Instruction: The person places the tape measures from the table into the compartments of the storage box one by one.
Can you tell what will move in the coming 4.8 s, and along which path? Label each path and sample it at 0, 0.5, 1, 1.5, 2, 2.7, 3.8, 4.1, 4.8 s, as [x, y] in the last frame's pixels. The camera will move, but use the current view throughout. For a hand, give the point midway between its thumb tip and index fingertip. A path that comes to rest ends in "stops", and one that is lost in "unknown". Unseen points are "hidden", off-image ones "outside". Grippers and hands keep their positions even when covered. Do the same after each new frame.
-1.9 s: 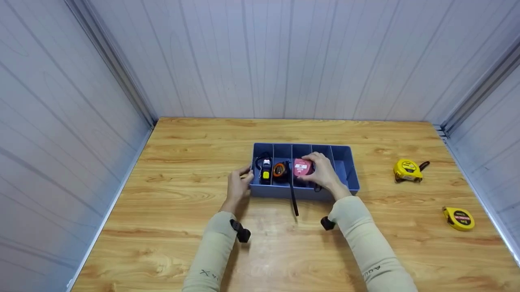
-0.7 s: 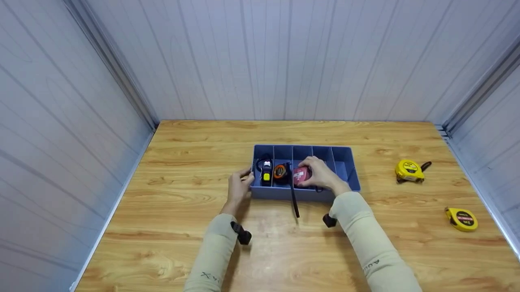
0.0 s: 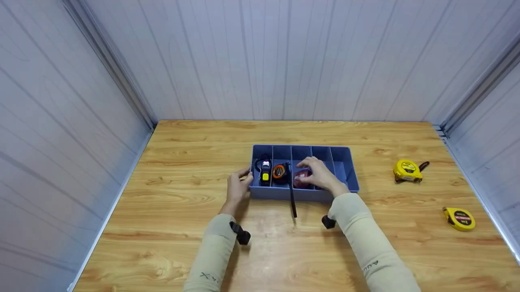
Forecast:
right hand: [295, 171] [295, 169] [298, 165] [303, 162] [314, 157] [332, 150] [361, 149] [367, 151] [384, 155]

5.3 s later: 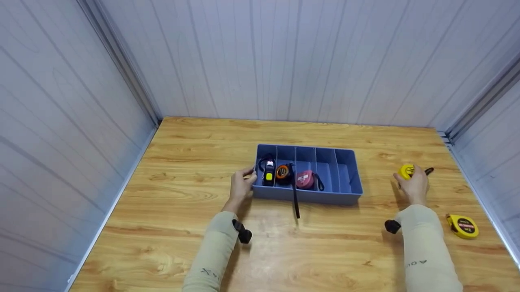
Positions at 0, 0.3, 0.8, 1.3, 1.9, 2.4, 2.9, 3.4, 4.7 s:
right hand: [403, 167] [408, 170] [410, 173] [412, 175] [411, 175] [409, 177] [407, 178] unknown

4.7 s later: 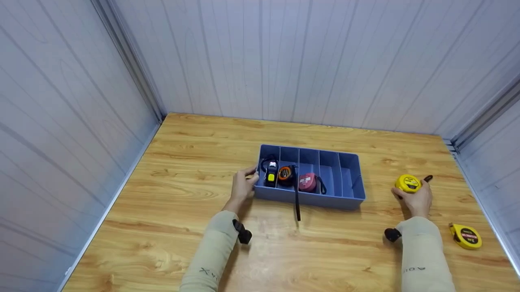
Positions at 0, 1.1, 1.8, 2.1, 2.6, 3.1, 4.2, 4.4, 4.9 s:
yellow tape measure with black wrist strap: [409, 184] [407, 180] [408, 178] [407, 179] [405, 182] [399, 185] [379, 185] [375, 185] [364, 184]
right hand: [407, 182] [406, 178] [406, 176] [405, 177] [401, 180] [395, 183] [374, 184] [371, 184] [360, 183]

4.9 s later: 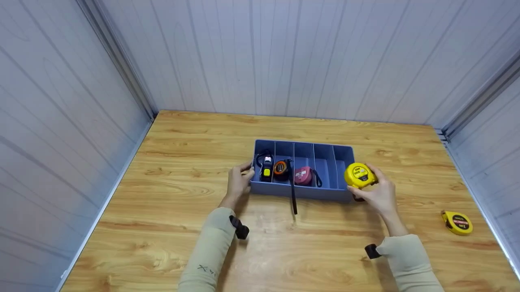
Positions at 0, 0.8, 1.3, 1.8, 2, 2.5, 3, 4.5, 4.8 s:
yellow tape measure with black wrist strap: [359, 175] [344, 169] [337, 166] [335, 162] [333, 162] [331, 163] [329, 163] [323, 167] [323, 168]
right hand: [355, 175] [339, 169] [332, 165] [330, 161] [328, 160] [326, 161] [324, 162] [318, 165] [318, 166]

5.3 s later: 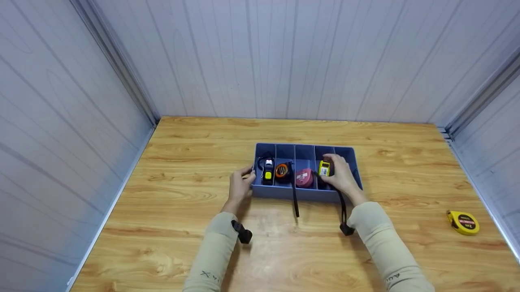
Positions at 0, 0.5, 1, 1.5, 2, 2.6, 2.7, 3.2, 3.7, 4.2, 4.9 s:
right hand: [319, 165] [321, 163] [325, 164] [332, 166] [340, 169] [355, 173] [358, 173] [373, 178] [388, 181] [405, 185] [428, 191]

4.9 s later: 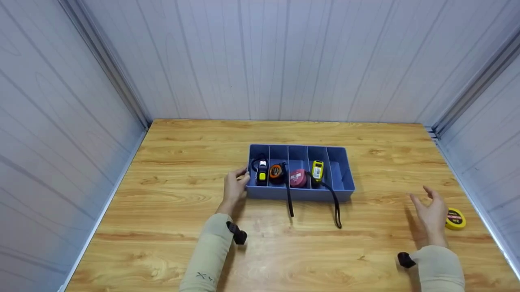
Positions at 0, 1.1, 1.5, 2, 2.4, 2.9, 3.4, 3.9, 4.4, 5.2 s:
yellow tape measure with black and red label: [454, 218] [454, 218] [454, 218] [453, 216] [452, 216] [453, 217] [450, 215] [445, 211] [435, 206] [418, 199]
right hand: [417, 188] [445, 201] [450, 206] [452, 209] [450, 212] [451, 213] [447, 210] [442, 206] unknown

